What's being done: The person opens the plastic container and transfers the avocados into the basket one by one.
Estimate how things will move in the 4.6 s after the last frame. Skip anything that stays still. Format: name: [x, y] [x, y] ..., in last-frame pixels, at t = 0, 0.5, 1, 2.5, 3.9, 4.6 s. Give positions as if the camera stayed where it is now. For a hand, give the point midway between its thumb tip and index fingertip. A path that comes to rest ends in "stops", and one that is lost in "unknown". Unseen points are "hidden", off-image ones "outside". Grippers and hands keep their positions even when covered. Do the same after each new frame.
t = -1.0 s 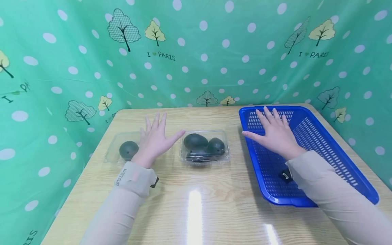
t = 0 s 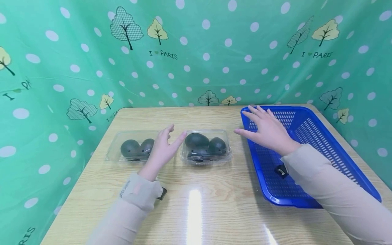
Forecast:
left hand: [176, 128] [178, 135] [186, 146] [205, 169] [209, 165] [208, 164]
right hand: [238, 121] [233, 122] [229, 125] [227, 159] stops

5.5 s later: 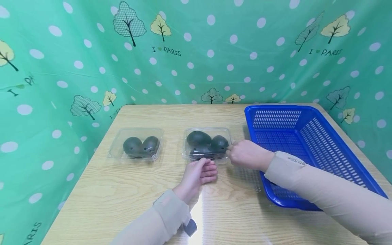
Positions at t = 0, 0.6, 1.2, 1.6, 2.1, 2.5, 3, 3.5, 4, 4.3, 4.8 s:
clear plastic clamshell container: [208, 144] [208, 145] [208, 145] [209, 144] [209, 144] [209, 144] [209, 143] [208, 138] [209, 136] stops
right hand: [232, 157] [231, 159] [230, 160] [230, 159] [230, 159] [232, 154] [233, 149] [231, 124] [230, 112] [230, 109] [231, 104]

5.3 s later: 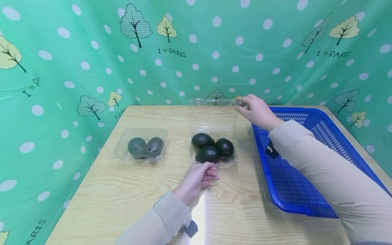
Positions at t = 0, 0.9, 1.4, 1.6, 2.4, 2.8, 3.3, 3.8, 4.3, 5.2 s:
right hand: [234, 103] [235, 105] [232, 110] [232, 110] [221, 116] [214, 122] [208, 129] [204, 138] [204, 146] [201, 152]

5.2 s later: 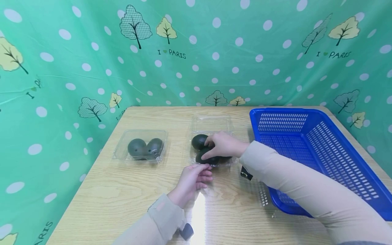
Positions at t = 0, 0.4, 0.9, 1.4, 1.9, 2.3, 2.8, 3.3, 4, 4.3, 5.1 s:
dark green avocado: [208, 157] [208, 157] [208, 157] [208, 156] [208, 154] [209, 153] [208, 148] [209, 142] [216, 135] [218, 133] [222, 125]
right hand: [201, 153] [202, 155] [202, 155] [202, 155] [202, 153] [204, 151] [205, 144] [208, 138] [214, 130] [216, 128] [223, 119]

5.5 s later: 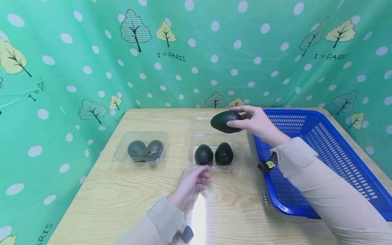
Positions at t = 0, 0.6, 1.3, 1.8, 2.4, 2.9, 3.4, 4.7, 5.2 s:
dark green avocado: [227, 122] [236, 119] [245, 121] [253, 122] [263, 124] [271, 125] [273, 128] [272, 137] [273, 140]
right hand: [227, 116] [237, 113] [247, 114] [255, 116] [266, 117] [273, 120] [276, 123] [274, 132] [273, 135]

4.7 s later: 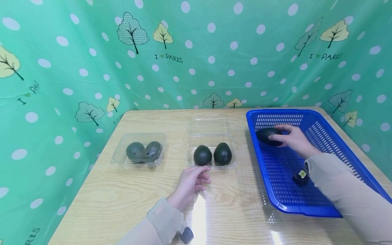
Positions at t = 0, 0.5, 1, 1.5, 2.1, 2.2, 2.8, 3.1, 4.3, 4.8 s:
dark green avocado: [269, 137] [270, 140] [270, 141] [270, 142] [270, 141] [270, 141] [270, 144] [267, 146] stops
right hand: [271, 132] [270, 134] [271, 135] [270, 137] [271, 136] [271, 136] [270, 135] [269, 130] [254, 115] [243, 113]

